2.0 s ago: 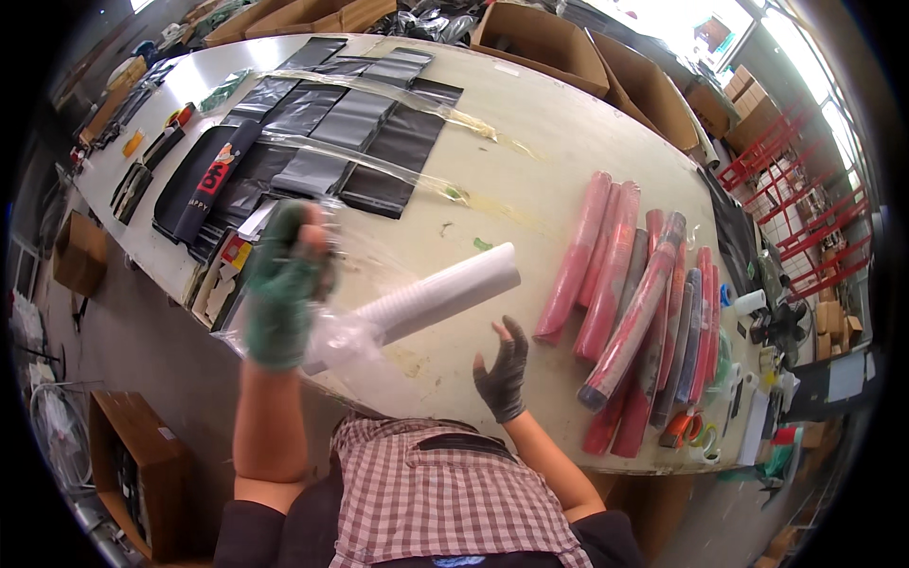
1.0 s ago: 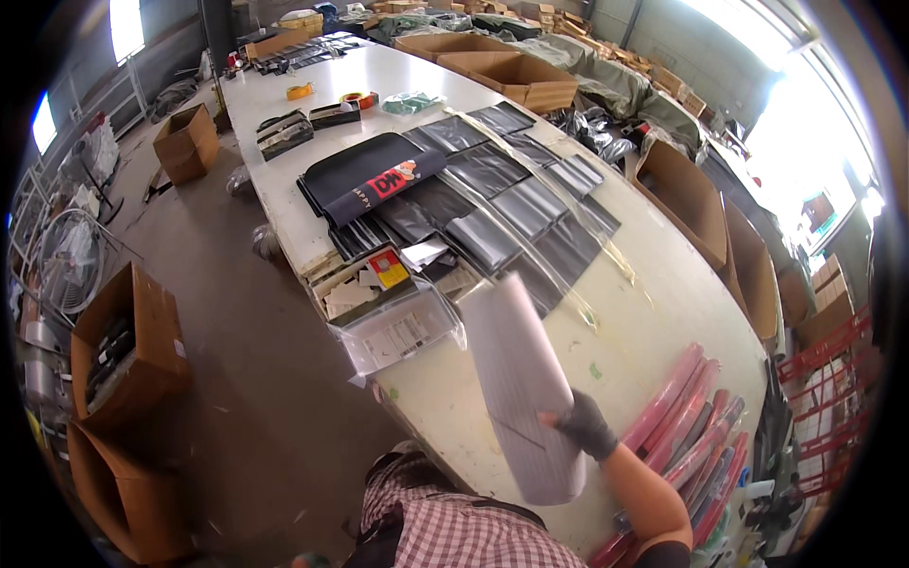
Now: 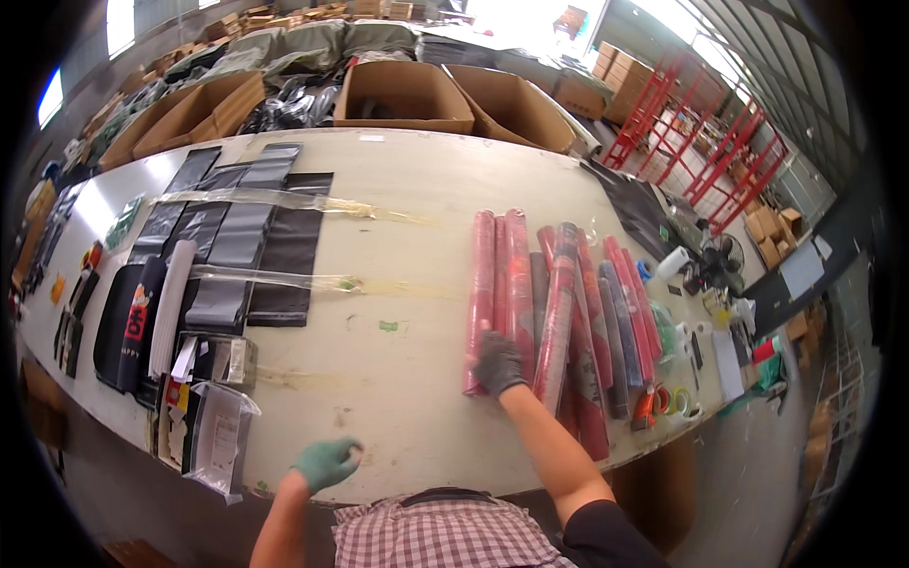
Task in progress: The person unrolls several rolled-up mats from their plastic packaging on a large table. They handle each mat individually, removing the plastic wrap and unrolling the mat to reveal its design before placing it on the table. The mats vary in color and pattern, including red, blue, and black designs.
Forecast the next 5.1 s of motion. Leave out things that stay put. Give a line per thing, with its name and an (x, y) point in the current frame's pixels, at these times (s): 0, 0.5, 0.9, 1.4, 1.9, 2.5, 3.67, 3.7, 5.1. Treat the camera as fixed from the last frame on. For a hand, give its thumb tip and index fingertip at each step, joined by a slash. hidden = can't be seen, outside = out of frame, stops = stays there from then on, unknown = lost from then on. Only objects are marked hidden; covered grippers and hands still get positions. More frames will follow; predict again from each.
wrapped red mat with orange print: (480, 298) (465, 318) (430, 396) (458, 492) (433, 444) (443, 369) (434, 367) stops
wrapped gray and red patterned mat: (557, 315) (557, 315) (557, 315) (557, 315) (557, 315) (557, 315) (535, 323) (525, 325) (469, 360)
blue mat: (614, 348) (614, 348) (614, 348) (614, 348) (614, 348) (621, 326) (611, 320) (610, 318) (275, 424)
left hand: (362, 463)/(359, 455) (422, 426)/(423, 385) (457, 435)/(378, 318) (426, 514)/(389, 478) (333, 383)/(269, 316) (365, 270)/(330, 212) (512, 380)/(504, 336) (498, 379)/(490, 339) (284, 413)/(215, 387)
right hand: (471, 357)/(489, 323) (438, 359)/(461, 319) (417, 431)/(451, 342) (393, 480)/(437, 444) (448, 430)/(467, 388) (617, 397)/(627, 388) (616, 374)/(629, 369) (616, 373)/(629, 370) (420, 465)/(411, 448)

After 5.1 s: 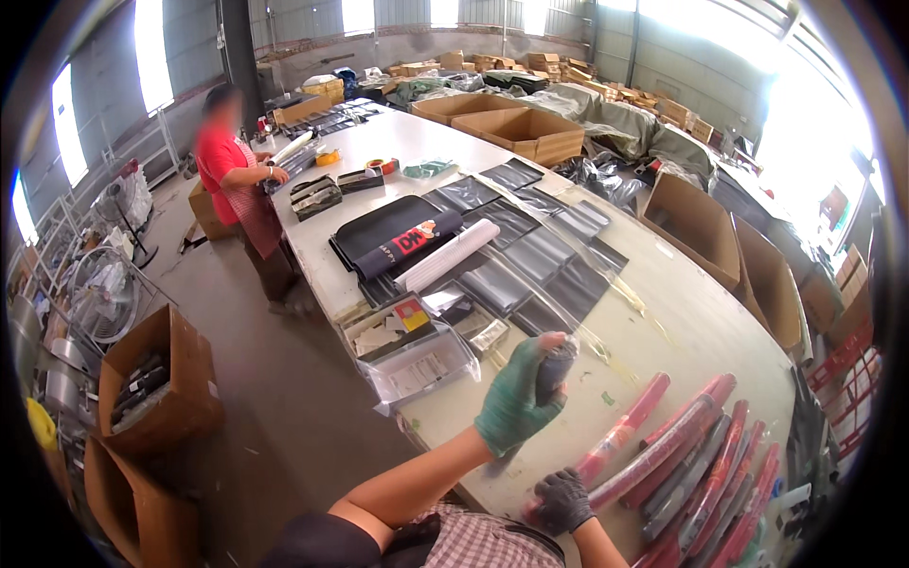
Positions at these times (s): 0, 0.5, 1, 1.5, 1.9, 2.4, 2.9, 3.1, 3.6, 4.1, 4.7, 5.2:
blue mat: (537, 390) (555, 418) (576, 414) (631, 418) (627, 434) (627, 434) (640, 429) (622, 442) (642, 458) (635, 492) (622, 477) (608, 493)
left hand: (566, 387)/(558, 334) (559, 430)/(563, 398) (535, 454)/(555, 418) (527, 448)/(538, 425) (527, 458)/(540, 442) (518, 470)/(538, 459) (507, 417)/(528, 411) (523, 422)/(539, 423) (551, 478)/(562, 440) (554, 513)/(535, 487) (548, 474)/(542, 480) (548, 476)/(534, 478)
right hand: (538, 506)/(545, 491) (524, 458)/(542, 419) (503, 451)/(521, 422) (559, 465)/(574, 427) (568, 458)/(566, 431) (583, 444)/(581, 433) (588, 456)/(575, 458) (578, 463)/(572, 461) (595, 472)/(601, 462) (572, 477)/(576, 465) (594, 525)/(624, 491) (616, 487)/(659, 465)

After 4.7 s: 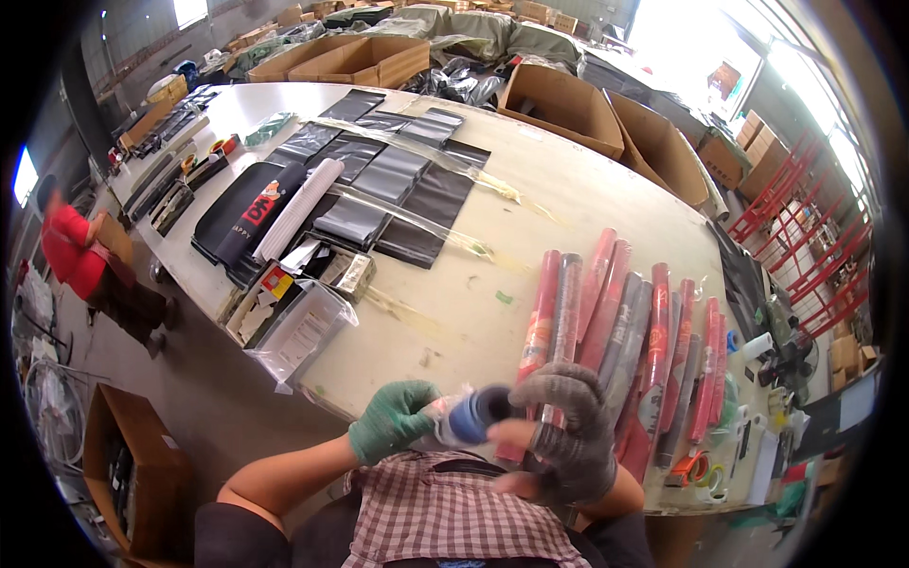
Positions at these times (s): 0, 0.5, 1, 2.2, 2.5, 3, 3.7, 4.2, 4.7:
blue mat: (466, 419) (498, 409) (471, 376) (447, 383) (443, 379) (430, 358) (431, 363) (415, 350) (421, 353)
clear plastic sleeve: (443, 417) (467, 416) (438, 406) (433, 394) (407, 436) (279, 565) hidden hidden hidden
left hand: (441, 407)/(441, 414) (454, 404)/(443, 409) (444, 410)/(432, 391) (422, 381)/(422, 383) (374, 459)/(372, 461) outside (410, 382)/(401, 357) (411, 364)/(399, 335) (407, 366)/(402, 335)
right hand: (491, 464)/(508, 419) (519, 404)/(563, 365) (515, 305)/(537, 283) (446, 300)/(473, 292) (449, 296)/(476, 288) (471, 287)/(503, 296) (458, 348)/(448, 336) (437, 337)/(434, 323) (419, 391)/(414, 364)

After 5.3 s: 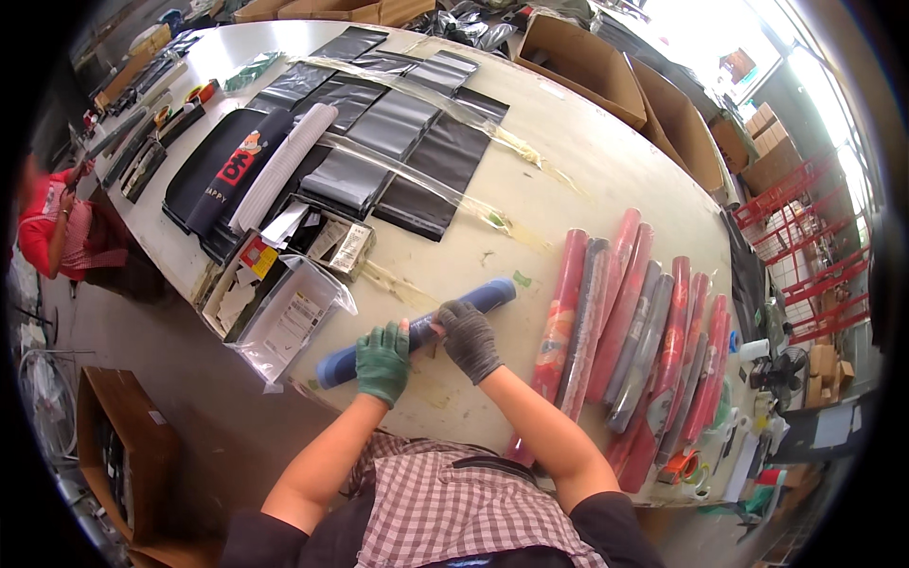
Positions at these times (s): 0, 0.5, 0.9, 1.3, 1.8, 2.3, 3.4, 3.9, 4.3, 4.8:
blue mat: (419, 332) (434, 335) (455, 339) (385, 216) (312, 149) stops
clear plastic strip: (435, 325) (586, 359) (729, 375) (597, 407) (463, 441) hidden hidden hidden hidden hidden
red mat with gold design: (618, 264) (618, 264) (618, 264) (618, 264) (618, 264) (618, 264) (613, 258) (522, 363) (518, 455) (549, 491)
left hand: (408, 354)/(404, 320) (406, 315)/(384, 290) (462, 352)/(434, 302) (358, 203)/(347, 165) (455, 452)/(464, 436) (274, 482)/(266, 480) (472, 414)/(472, 398) (558, 294)/(509, 181) (546, 489)/(515, 443) (538, 501)/(546, 480)
right hand: (437, 326)/(440, 318) (638, 407)/(627, 377) (737, 446)/(739, 424) (575, 440)/(573, 440) (478, 433)/(470, 431) (562, 385)/(567, 376) (593, 277)/(606, 282) (484, 386)/(494, 319) (456, 441)/(451, 384) (493, 466)/(450, 417)

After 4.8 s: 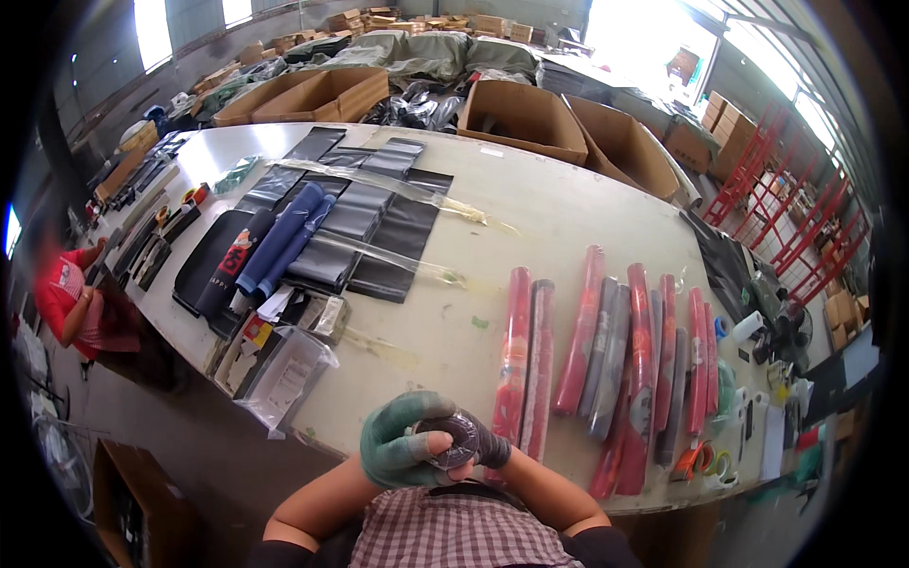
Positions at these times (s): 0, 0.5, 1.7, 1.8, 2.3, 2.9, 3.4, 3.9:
red mat with gold design: (449, 443) (489, 443) (518, 505) (509, 515) (444, 375) (450, 391) (446, 392) (441, 389)
left hand: (470, 474)/(452, 439) (463, 482)/(455, 444) (421, 558)/(426, 552) (398, 552)/(411, 543) (427, 427)/(420, 432) (398, 416)/(397, 408) (446, 385)/(440, 374) (420, 384)/(416, 379)
right hand: (450, 465)/(412, 429) (463, 469)/(413, 441) (497, 546)/(484, 539) (515, 556)/(509, 545) (459, 425)/(460, 419) (449, 397)/(471, 405) (452, 391)/(466, 403) (469, 404)/(476, 403)

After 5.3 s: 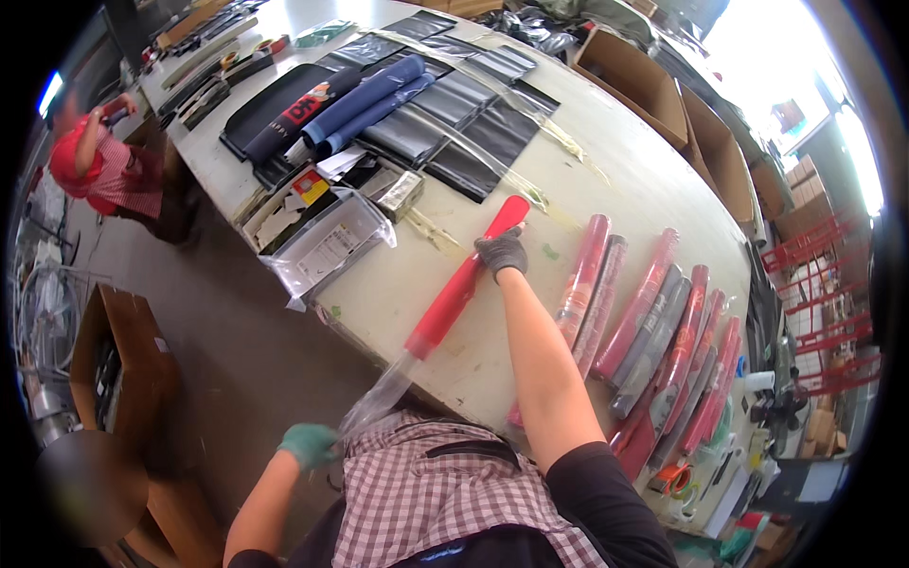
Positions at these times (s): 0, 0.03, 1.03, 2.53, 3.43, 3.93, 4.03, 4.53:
wrapped red mat with orange print: (574, 305) (574, 305) (574, 305) (574, 305) (574, 305) (555, 295) (557, 295) (579, 296)
wrapped gray and red patterned mat: (595, 319) (595, 319) (595, 319) (595, 319) (593, 332) (580, 337) stops
red mat with gold design: (466, 280) (467, 278) (450, 286) (483, 258) (363, 75) stops
clear plastic sleeve: (376, 398) (364, 414) hidden hidden hidden hidden hidden hidden
left hand: (330, 453)/(326, 449) (322, 463)/(317, 460) (448, 326)/(458, 294) (480, 273)/(482, 250) (512, 305)/(513, 298) (523, 355)/(528, 298) (521, 365)/(532, 302) (542, 341)/(549, 287)
right hand: (482, 241)/(529, 228) (482, 240)/(530, 226) (484, 263)/(478, 260) (565, 415)/(564, 413) (558, 370)/(582, 354) (586, 365)/(616, 351) (582, 360)/(620, 347) (633, 406)/(662, 404)

